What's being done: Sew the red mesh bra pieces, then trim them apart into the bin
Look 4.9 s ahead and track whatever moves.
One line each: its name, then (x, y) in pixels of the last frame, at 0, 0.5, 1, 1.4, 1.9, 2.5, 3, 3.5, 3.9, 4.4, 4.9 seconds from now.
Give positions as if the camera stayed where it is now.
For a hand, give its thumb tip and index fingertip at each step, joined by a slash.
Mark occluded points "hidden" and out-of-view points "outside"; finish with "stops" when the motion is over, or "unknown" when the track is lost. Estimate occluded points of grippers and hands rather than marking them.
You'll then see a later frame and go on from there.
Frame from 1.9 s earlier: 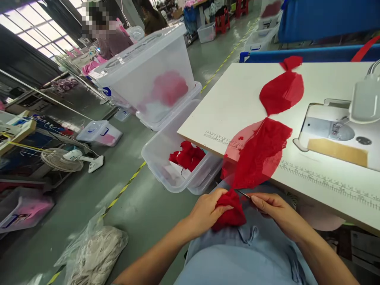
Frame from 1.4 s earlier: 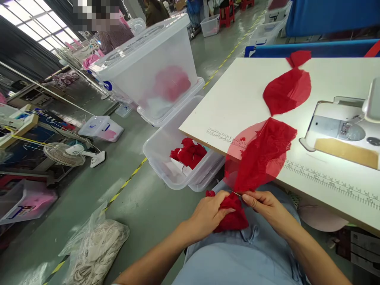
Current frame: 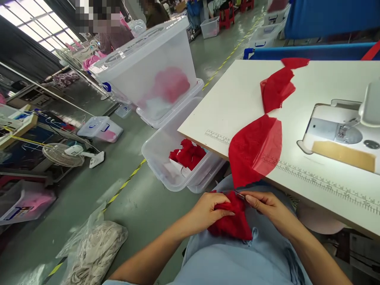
small dark thread snips: (242, 195) (257, 209) (285, 233) (250, 202) (241, 195) (295, 251) (244, 195) (238, 191) (237, 191) (240, 190) (243, 190)
chain of red mesh bra pieces: (262, 133) (283, 100) (278, 93) (270, 132) (267, 132) (285, 101) (270, 134) (268, 133) (267, 134) (301, 88) (281, 116)
bunch of red mesh bra pieces: (230, 217) (242, 186) (255, 166) (224, 214) (224, 219) (262, 173) (229, 211) (225, 211) (225, 211) (272, 175) (252, 199)
left hand: (237, 211)/(229, 216) (277, 152)/(274, 155) (255, 138)/(257, 136) (222, 209)/(232, 204) (216, 217)/(225, 219) (250, 147)/(259, 148) (213, 203)/(226, 210) (222, 203)/(222, 207) (222, 203)/(223, 207) (261, 136)/(283, 132) (243, 169)/(253, 159)
right hand: (243, 196)/(234, 195) (247, 197)/(246, 209) (300, 244)/(265, 238) (253, 204)/(241, 200) (243, 196)/(234, 198) (303, 258)/(267, 249) (247, 196)/(236, 194) (239, 194)/(238, 204) (237, 193)/(235, 205) (258, 204)/(246, 207) unknown

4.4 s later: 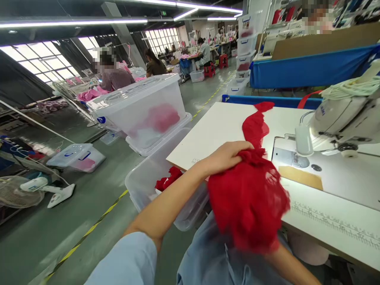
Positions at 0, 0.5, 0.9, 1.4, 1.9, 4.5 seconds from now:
small dark thread snips: (226, 220) (229, 219) (231, 218) (226, 218) (236, 230) hidden
chain of red mesh bra pieces: (255, 131) (248, 149) (238, 159) (239, 161) (252, 125) (247, 148)
bunch of red mesh bra pieces: (248, 199) (237, 228) (209, 246) (213, 252) (244, 179) (230, 223)
left hand: (236, 165)/(251, 162) (226, 197)/(234, 186) (201, 236)/(221, 227) (208, 235)/(222, 232) (231, 149)/(238, 150) (221, 194)/(227, 188)

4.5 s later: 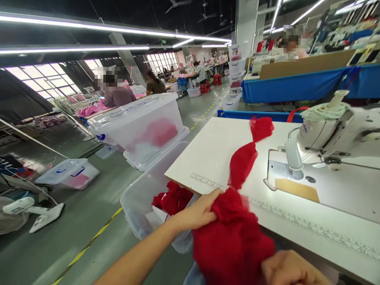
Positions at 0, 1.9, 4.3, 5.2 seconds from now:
chain of red mesh bra pieces: (244, 160) (247, 148) (241, 160) (242, 178)
bunch of red mesh bra pieces: (232, 239) (242, 219) (232, 230) (205, 272)
left hand: (221, 208)/(227, 201) (224, 190)/(228, 183) (217, 210)/(225, 198) (207, 261)/(211, 263)

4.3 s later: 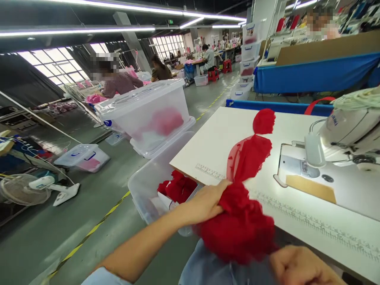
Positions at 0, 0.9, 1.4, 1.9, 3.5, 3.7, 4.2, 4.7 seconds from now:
small dark thread snips: hidden (223, 234) hidden hidden hidden (237, 222) (223, 229) (225, 232)
chain of red mesh bra pieces: (251, 154) (249, 173) (268, 133) (259, 149) (253, 147) (243, 161) (239, 168) (240, 167)
bunch of red mesh bra pieces: (237, 224) (208, 261) (262, 222) (246, 218) (245, 219) (210, 251) (209, 270) (209, 274)
left hand: (223, 204)/(231, 192) (210, 251)/(214, 253) (248, 171)/(266, 157) (231, 188)/(235, 183) (227, 197)/(237, 195) (202, 243)/(215, 243) (200, 261)/(211, 261) (201, 269)/(210, 267)

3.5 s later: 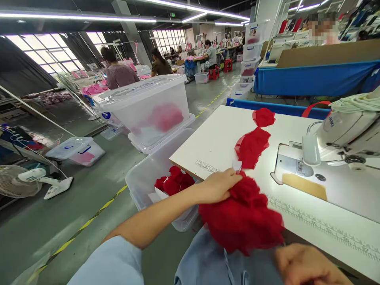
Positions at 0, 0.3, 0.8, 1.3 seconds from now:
small dark thread snips: hidden (235, 217) (221, 224) (222, 227)
chain of red mesh bra pieces: (252, 146) (242, 159) (238, 166) (238, 165)
bunch of red mesh bra pieces: (242, 214) (208, 244) (207, 262) (206, 266)
left hand: (225, 193)/(235, 191) (200, 237)/(213, 237) (197, 254)/(209, 254) (198, 261)/(208, 259)
right hand: outside (238, 218)/(229, 222) (221, 224)/(213, 228) (222, 227)/(215, 233)

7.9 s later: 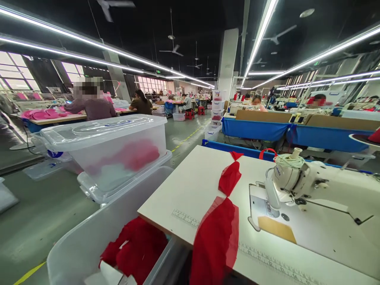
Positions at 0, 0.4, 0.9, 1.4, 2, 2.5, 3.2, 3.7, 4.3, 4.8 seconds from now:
chain of red mesh bra pieces: (220, 222) (218, 236) (217, 235) (224, 225) (231, 186) (230, 216) (230, 216) (235, 204) (223, 214) (240, 178)
bunch of red mesh bra pieces: hidden outside outside outside (228, 249) outside outside outside outside (224, 222)
right hand: (244, 238)/(244, 244) outside outside outside outside outside outside outside outside outside

